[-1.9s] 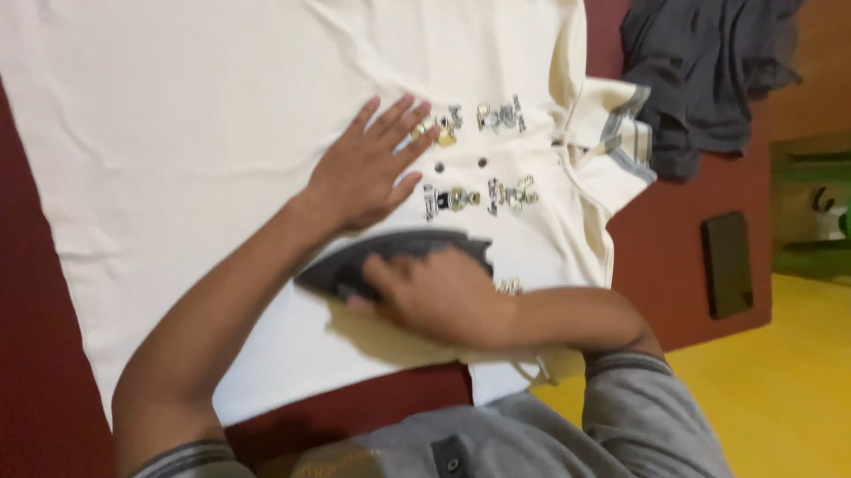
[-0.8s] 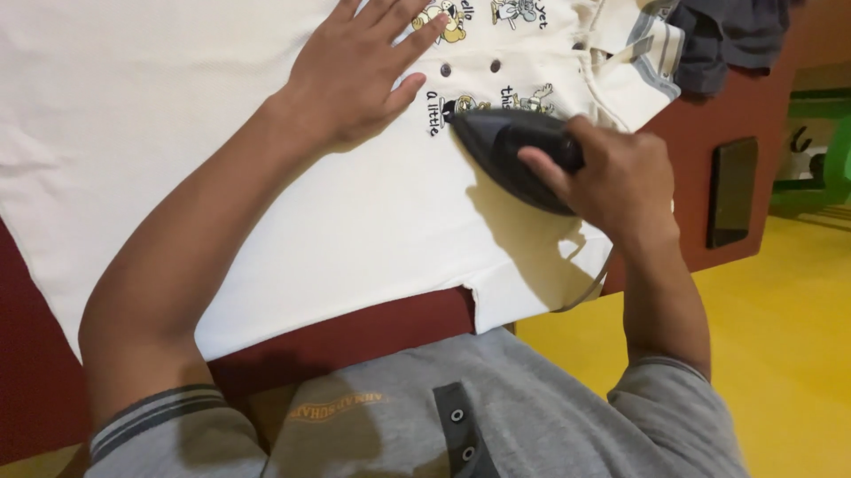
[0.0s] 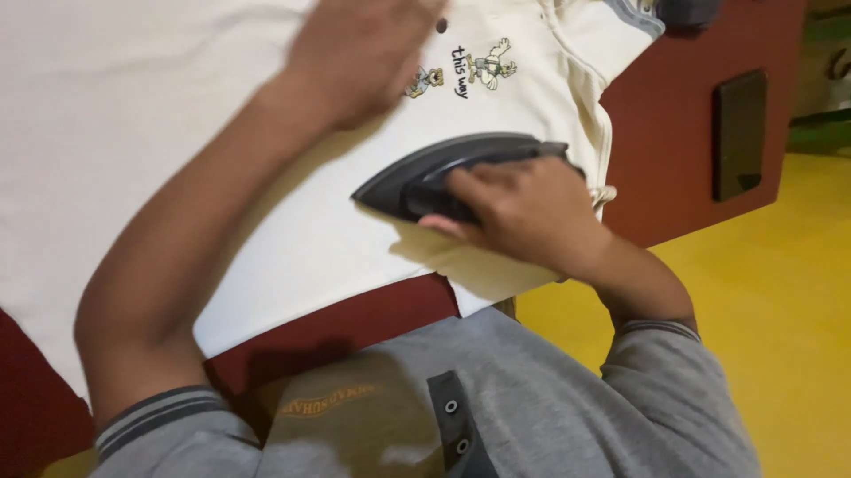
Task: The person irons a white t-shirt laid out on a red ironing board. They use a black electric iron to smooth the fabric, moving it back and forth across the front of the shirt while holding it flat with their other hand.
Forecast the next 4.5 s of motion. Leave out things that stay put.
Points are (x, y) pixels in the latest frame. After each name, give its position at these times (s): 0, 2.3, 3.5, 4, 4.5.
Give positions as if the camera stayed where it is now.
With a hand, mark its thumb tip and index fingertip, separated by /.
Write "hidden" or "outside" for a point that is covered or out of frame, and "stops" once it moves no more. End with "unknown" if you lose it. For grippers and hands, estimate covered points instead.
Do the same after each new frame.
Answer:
black electric iron: (465, 182) (162, 216) (315, 239) (295, 216) (316, 175)
left hand: (419, 60)/(438, 13) outside (1, 42)/outside (95, 63)/(78, 68) unknown
right hand: (426, 224)/(469, 200) (78, 224)/(76, 225) (269, 296)/(248, 281) (272, 256)/(244, 228) (309, 214)/(263, 169)

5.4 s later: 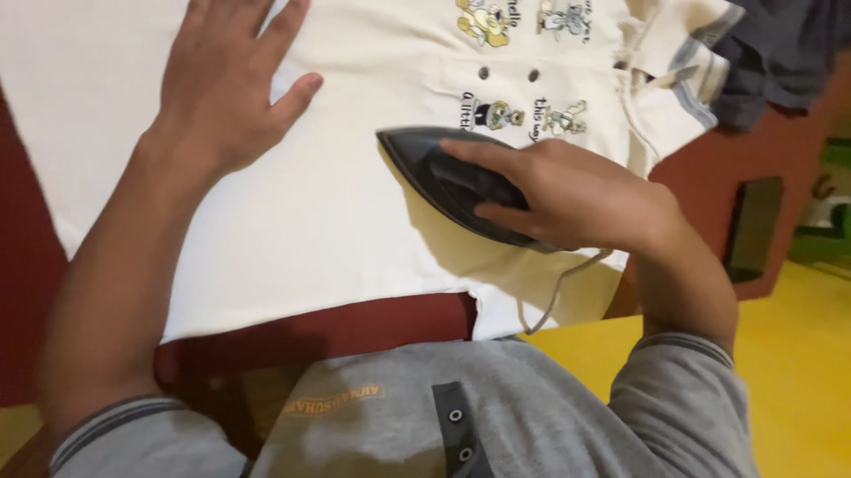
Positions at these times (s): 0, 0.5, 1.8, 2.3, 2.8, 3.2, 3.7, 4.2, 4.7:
black electric iron: (472, 183) (564, 171) (249, 245) (239, 154) (318, 181) (373, 200) (427, 180) (535, 139) (611, 127)
left hand: (320, 79)/outside (267, 67)/outside unknown
right hand: (482, 213)/(448, 135) (569, 196)/(560, 127) (208, 306)/(214, 250) (174, 160)/(204, 111) unknown

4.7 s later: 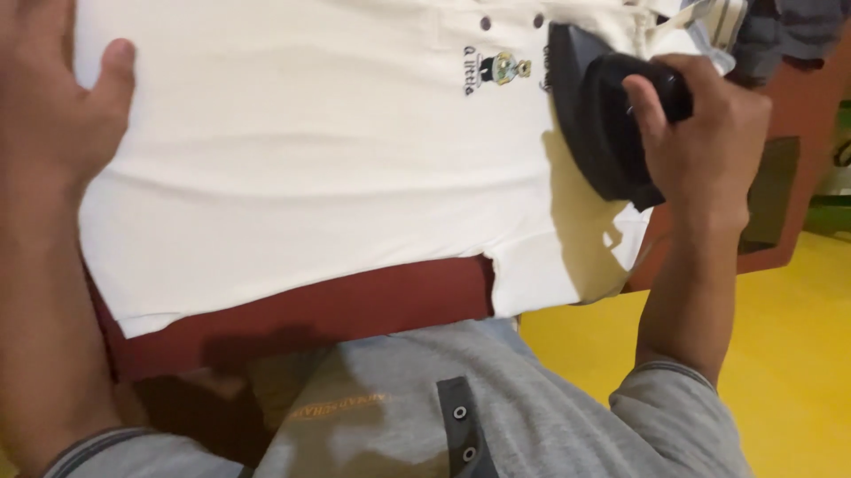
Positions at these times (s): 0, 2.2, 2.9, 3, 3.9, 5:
black electric iron: (612, 117) (260, 149) (238, 143) (237, 92) hidden (451, 176)
right hand: (625, 92)/(656, 77) (177, 185)/(201, 133) (159, 178)/(180, 127) (146, 112)/(172, 61) unknown

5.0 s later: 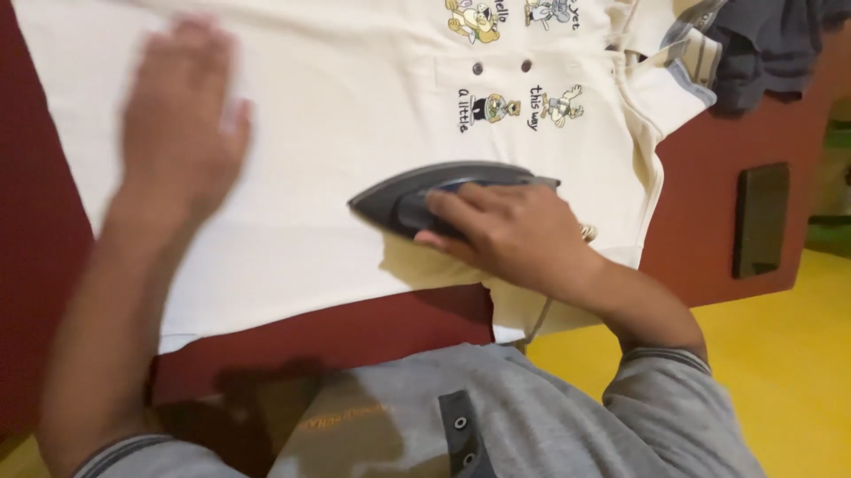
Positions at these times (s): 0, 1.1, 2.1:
black electric iron: (452, 202) (558, 139) (530, 196)
left hand: (241, 99)/(218, 30) (358, 146)/(359, 77) (354, 140)/(356, 73)
right hand: (427, 230)/(440, 194) (567, 174)/(570, 124) (521, 239)/(499, 189)

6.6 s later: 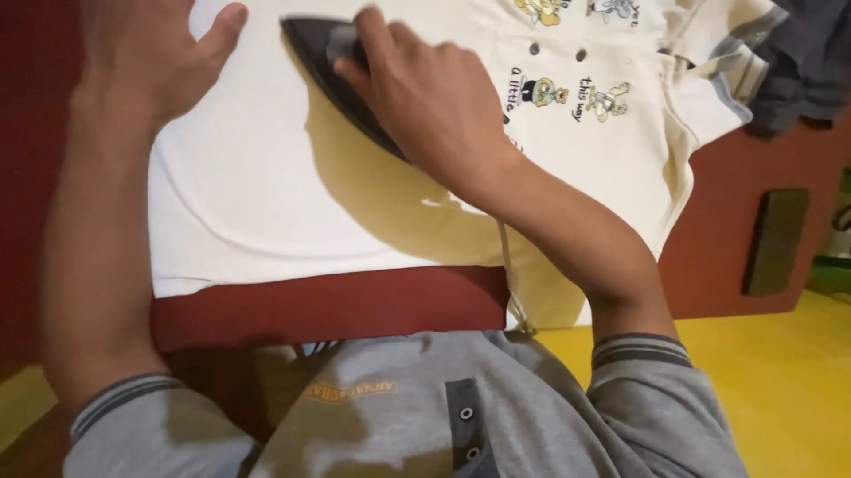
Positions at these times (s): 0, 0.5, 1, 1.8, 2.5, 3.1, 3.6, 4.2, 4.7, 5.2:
black electric iron: (372, 90) (384, 188) (425, 206) (538, 156) (622, 157) (497, 124) (353, 5) outside outside outside
right hand: (337, 74)/(372, 42) (344, 233)/(360, 196) (395, 257)/(389, 218) (538, 198)/(545, 150) (635, 160)/(634, 131) (472, 101)/(484, 90) outside outside outside outside

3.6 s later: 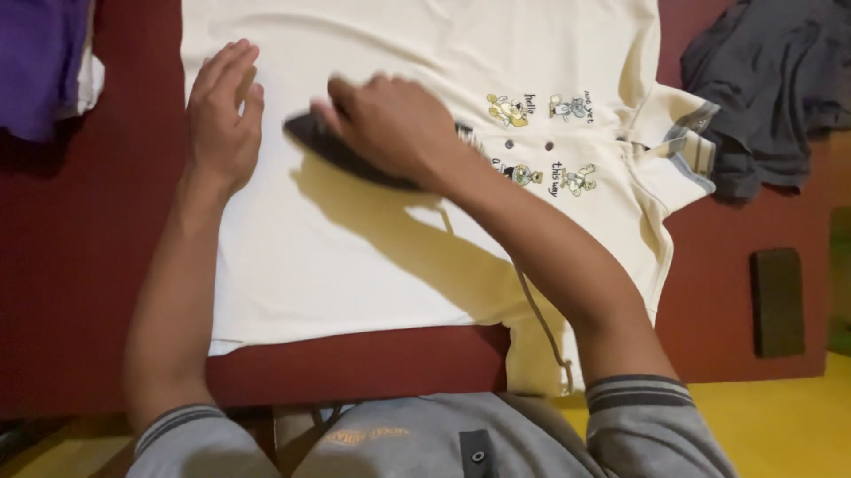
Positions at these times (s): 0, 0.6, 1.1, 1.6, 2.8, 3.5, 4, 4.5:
black electric iron: (366, 146) (324, 109) (318, 110) (317, 119) (324, 196) (335, 267) (393, 210) (469, 215)
left hand: (258, 86)/(257, 49) (221, 57)/(238, 31) stops
right hand: (315, 115)/(341, 119) (260, 49)/(291, 53) (247, 61)/(273, 57) (243, 99)/(270, 85) (268, 186)/(288, 157) (281, 298)/(290, 261) (357, 205)/(379, 180) (444, 221)/(468, 210)

